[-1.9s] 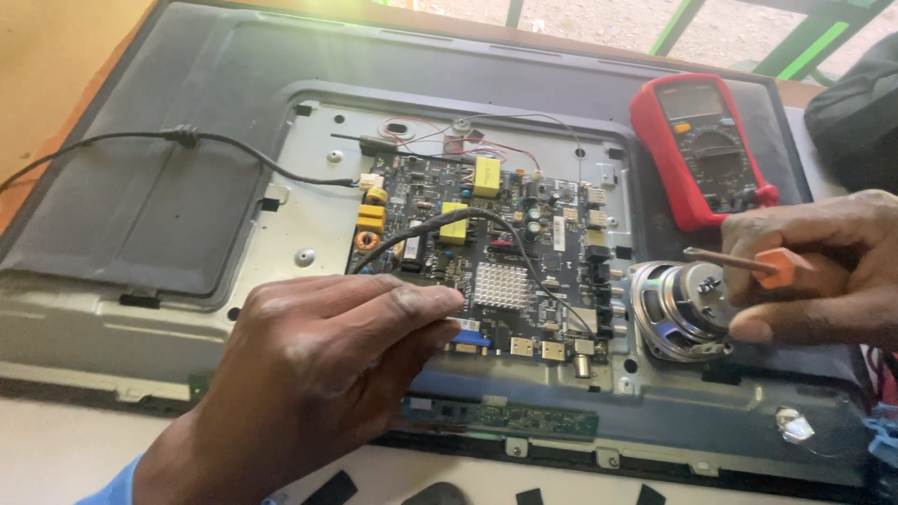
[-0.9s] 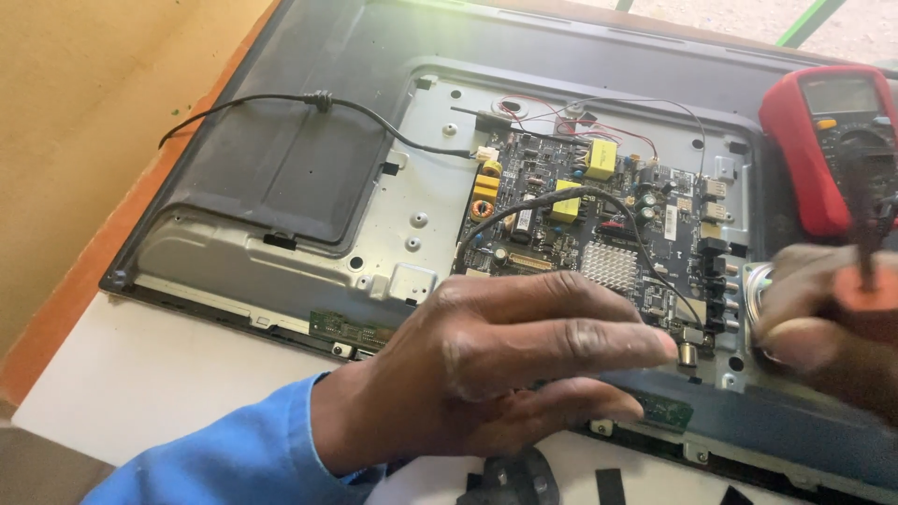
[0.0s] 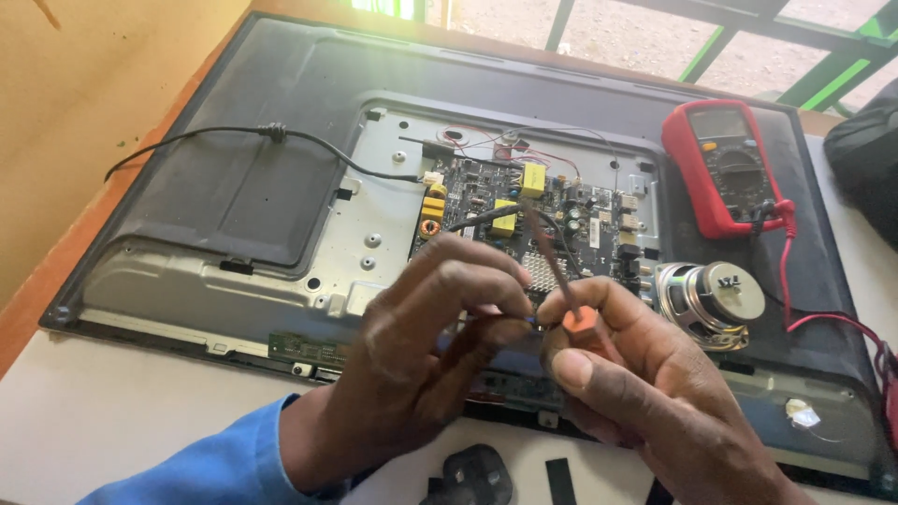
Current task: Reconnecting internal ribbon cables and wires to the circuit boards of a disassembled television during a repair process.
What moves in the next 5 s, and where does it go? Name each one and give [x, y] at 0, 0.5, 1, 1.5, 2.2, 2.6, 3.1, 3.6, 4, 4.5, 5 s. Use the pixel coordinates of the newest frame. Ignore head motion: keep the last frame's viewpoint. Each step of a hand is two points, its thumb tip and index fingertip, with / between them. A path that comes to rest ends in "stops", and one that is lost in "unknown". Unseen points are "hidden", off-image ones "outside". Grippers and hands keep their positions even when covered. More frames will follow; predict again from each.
orange-handled screwdriver: [582, 325] [549, 337] [505, 360] [502, 378] [454, 383] [390, 358] [373, 360] [371, 357] [369, 353] [358, 375] [368, 354]
left hand: [506, 317]/[517, 312] [385, 335]/[364, 328] [341, 366]/[327, 354] [358, 376]/[342, 369] [368, 394]/[373, 391] [368, 395]/[377, 379] [369, 393]/[373, 382] [367, 389]/[379, 365] [365, 390]/[379, 363] [365, 388]/[379, 367] [389, 419]/[389, 372]
right hand: [575, 361]/[550, 324] [553, 367]/[568, 323] [522, 385]/[529, 341] [515, 406]/[518, 362] [453, 422]/[463, 354] [375, 395]/[380, 372] [361, 396]/[357, 370] [354, 397]/[353, 367] [343, 395]/[353, 363] [361, 401]/[361, 372] [303, 392]/[381, 324]

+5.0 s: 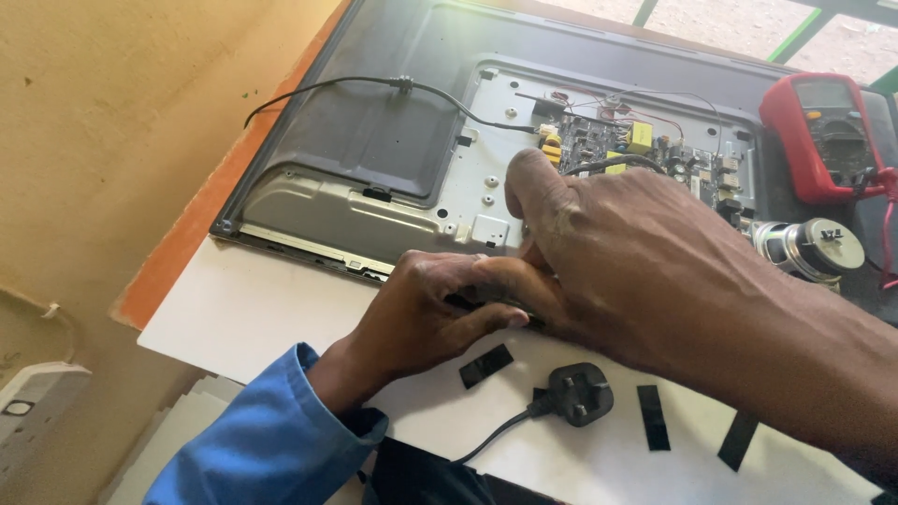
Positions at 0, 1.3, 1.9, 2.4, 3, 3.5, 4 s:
orange-handled screwdriver: [530, 252] hidden hidden [557, 258] [544, 266] [519, 249] [517, 271]
left hand: [526, 318]/[524, 283] [518, 300]/[511, 305] [486, 314]/[507, 320] [487, 320]/[515, 318] [513, 296]/[511, 281] [528, 288]/[528, 251] [499, 309]/[492, 263]
right hand: [478, 277]/[538, 231] [487, 237]/[554, 253] [504, 289]/[489, 238] [491, 284]/[548, 268] [506, 293]/[512, 245] [521, 286]/[516, 202] [499, 297]/[539, 250]

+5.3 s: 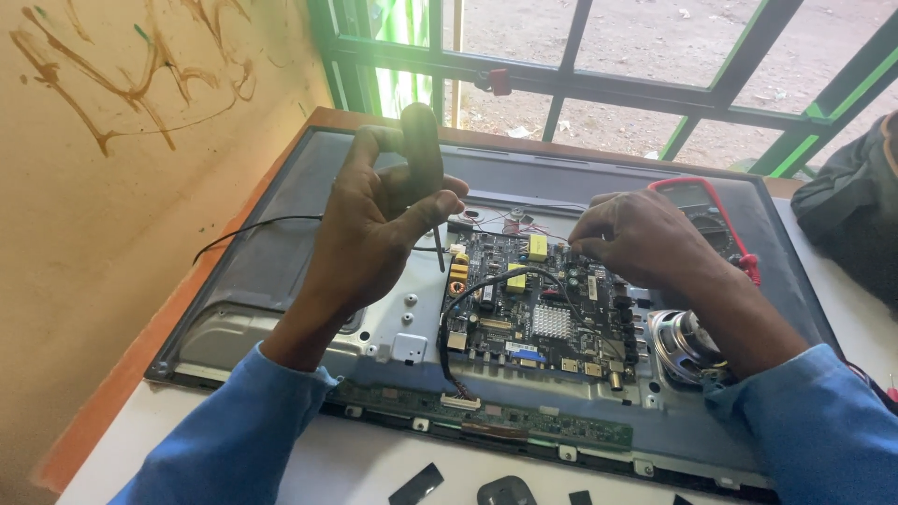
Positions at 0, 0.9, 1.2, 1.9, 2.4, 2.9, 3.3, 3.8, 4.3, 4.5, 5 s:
orange-handled screwdriver: [425, 168] [374, 158] [375, 159] [383, 160] [407, 169] [415, 173] [429, 179] [482, 214] [481, 176] [506, 167] [510, 167]
red multimeter: [702, 222] [702, 222] [702, 222] [702, 222] [702, 222] [702, 222] [702, 222] [702, 222] [702, 222] [707, 224] outside
left hand: [456, 200]/[424, 160] [408, 183]/[376, 155] [408, 186]/[374, 160] [415, 189]/[382, 163] [427, 193]/[410, 149] [433, 194]/[412, 151] [451, 208]/[426, 171] [476, 249]/[457, 200] [465, 216]/[449, 183] [486, 208]/[471, 179] [504, 216]/[495, 187]
right hand: [575, 242]/[570, 248] [542, 213]/[545, 203] [515, 215]/[513, 222] [557, 193]/[519, 195] [640, 213]/[594, 199] [583, 226]/[567, 226] [571, 245]/[568, 239] [580, 232]/[570, 228] [715, 235]/[754, 195] [694, 244]/[731, 191] outside

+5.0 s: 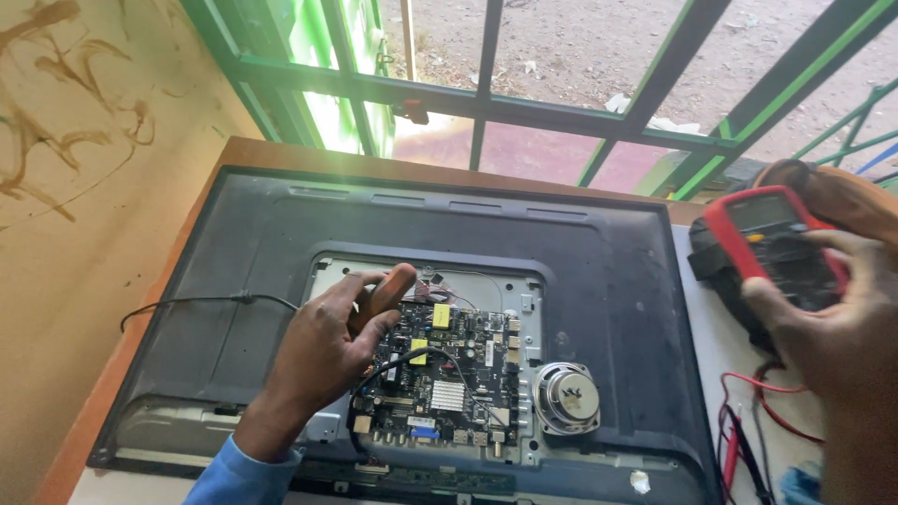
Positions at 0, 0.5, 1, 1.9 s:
orange-handled screwdriver: [386, 293] [438, 294] [603, 301] [831, 310]
red multimeter: [779, 252] [781, 240] [816, 263] [816, 263]
left hand: [394, 318]/[389, 281] [413, 320]/[431, 282] [605, 407]/[635, 332] [738, 346]/[749, 349]
right hand: [755, 283]/[807, 238] [712, 322]/[731, 260] [854, 287]/[838, 261] outside

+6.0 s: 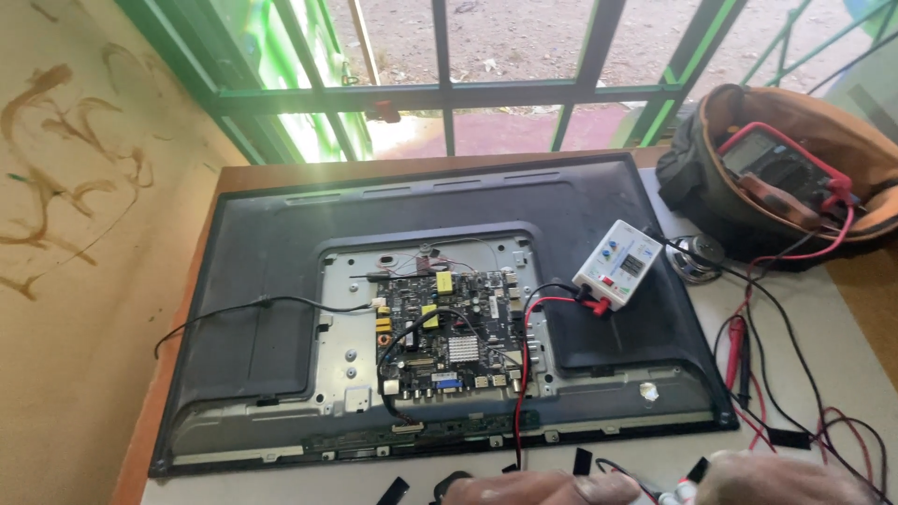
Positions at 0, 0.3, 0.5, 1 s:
white test probe with red tip: hidden hidden [453, 404] [436, 325]
test probe with black lead: [688, 485] [589, 381] [548, 338] [486, 273]
left hand: [749, 480]/[749, 461] [660, 404]/[657, 384] [485, 413]/[481, 373] [448, 404]/[448, 336]

